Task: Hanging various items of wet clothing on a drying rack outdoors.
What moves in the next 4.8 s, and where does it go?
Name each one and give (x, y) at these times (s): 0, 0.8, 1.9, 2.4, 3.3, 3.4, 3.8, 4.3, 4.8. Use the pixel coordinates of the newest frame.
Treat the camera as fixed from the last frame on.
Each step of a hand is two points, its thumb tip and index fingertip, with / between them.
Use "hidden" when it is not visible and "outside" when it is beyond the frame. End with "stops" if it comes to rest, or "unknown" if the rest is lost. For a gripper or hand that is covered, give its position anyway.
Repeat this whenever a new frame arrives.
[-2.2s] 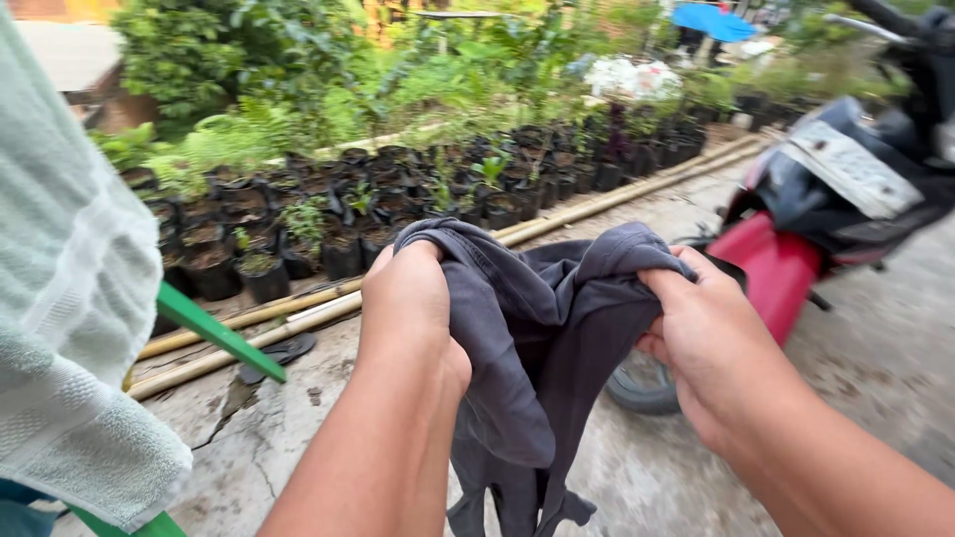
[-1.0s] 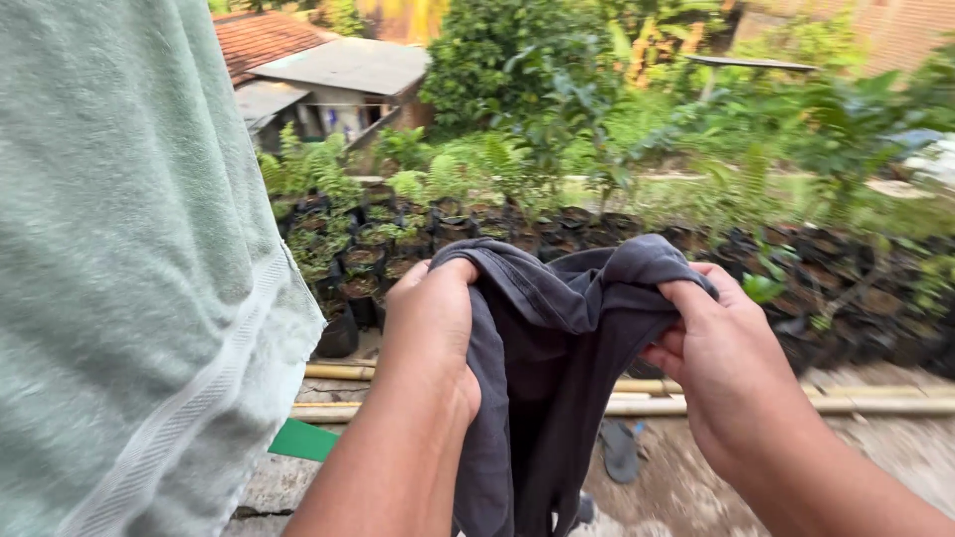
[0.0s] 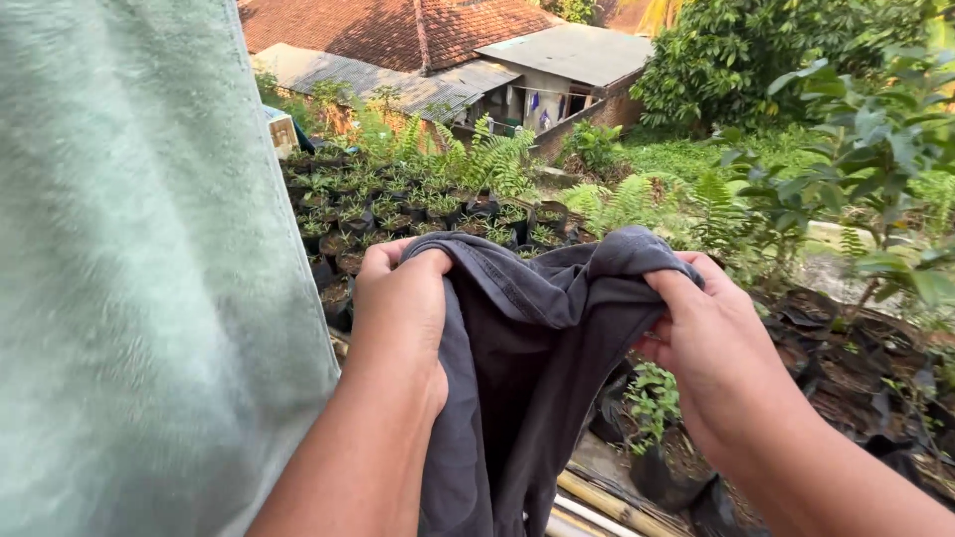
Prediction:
dark gray T-shirt: (530, 355) (522, 178) (317, 104) (251, 81) (188, 68) (176, 68) (143, 80) (89, 52) (68, 71)
left hand: (446, 251)/(432, 240) (451, 130)/(435, 129) (261, 69)/(248, 68) (194, 49)/(178, 49) (110, 49)/(87, 44) (92, 41)/(71, 43) (48, 37)/(25, 64) outside outside
right hand: (649, 263)/(636, 270) (563, 132)/(563, 124) (341, 78)/(342, 74) (263, 43)/(265, 46) (207, 45)/(198, 34) (198, 41)/(191, 37) (160, 37)/(170, 53) outside (63, 15)/(61, 24)

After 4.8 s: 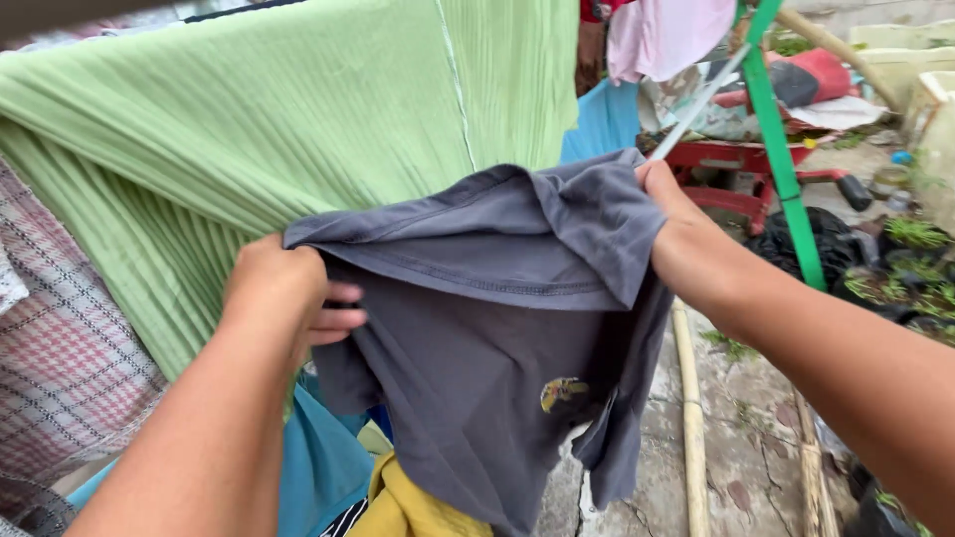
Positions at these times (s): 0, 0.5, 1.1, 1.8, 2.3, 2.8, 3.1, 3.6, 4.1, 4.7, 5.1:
dark gray T-shirt: (492, 321) (539, 343) (578, 423) (580, 401) (559, 388) (568, 413) (562, 407) (582, 394) (586, 409) (591, 294) (591, 294)
left hand: (300, 256)/(322, 241) (329, 256)/(327, 222) (447, 418)/(390, 392) (446, 461)/(440, 457) (352, 444)/(340, 430) (448, 488)/(432, 486) (428, 477)/(429, 475) (404, 436)/(400, 438) (435, 454)/(428, 432) (536, 396)/(503, 369) (539, 383)/(518, 362)
right hand: (610, 187)/(609, 190) (635, 242)/(602, 214) (605, 322)/(583, 286) (631, 302)/(625, 291) (631, 251)/(625, 242) (626, 289)/(631, 274) (621, 294)/(624, 292) (655, 245)/(655, 261) (647, 260)/(646, 251) (585, 362)/(588, 335) (586, 357)/(602, 339)

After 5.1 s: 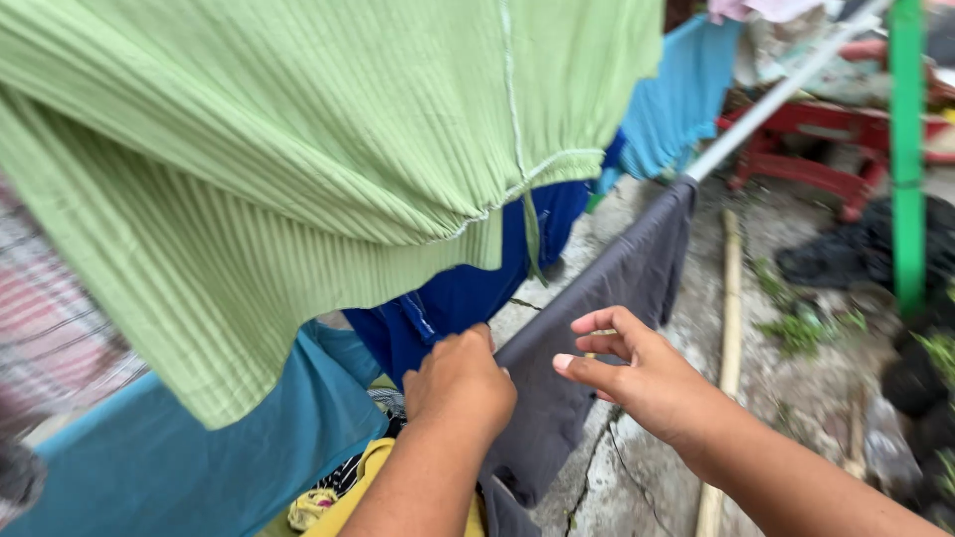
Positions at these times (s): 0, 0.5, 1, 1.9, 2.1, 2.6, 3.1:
left hand: (502, 376)/(485, 351) (494, 283)/(477, 258) (446, 289)/(435, 264) (417, 454)/(395, 416) (394, 513)/(368, 468) outside unknown
right hand: (554, 357)/(575, 335) (566, 323)/(575, 332) (545, 352)/(565, 354) (631, 483)/(637, 468) (634, 536)/(636, 507) outside unknown

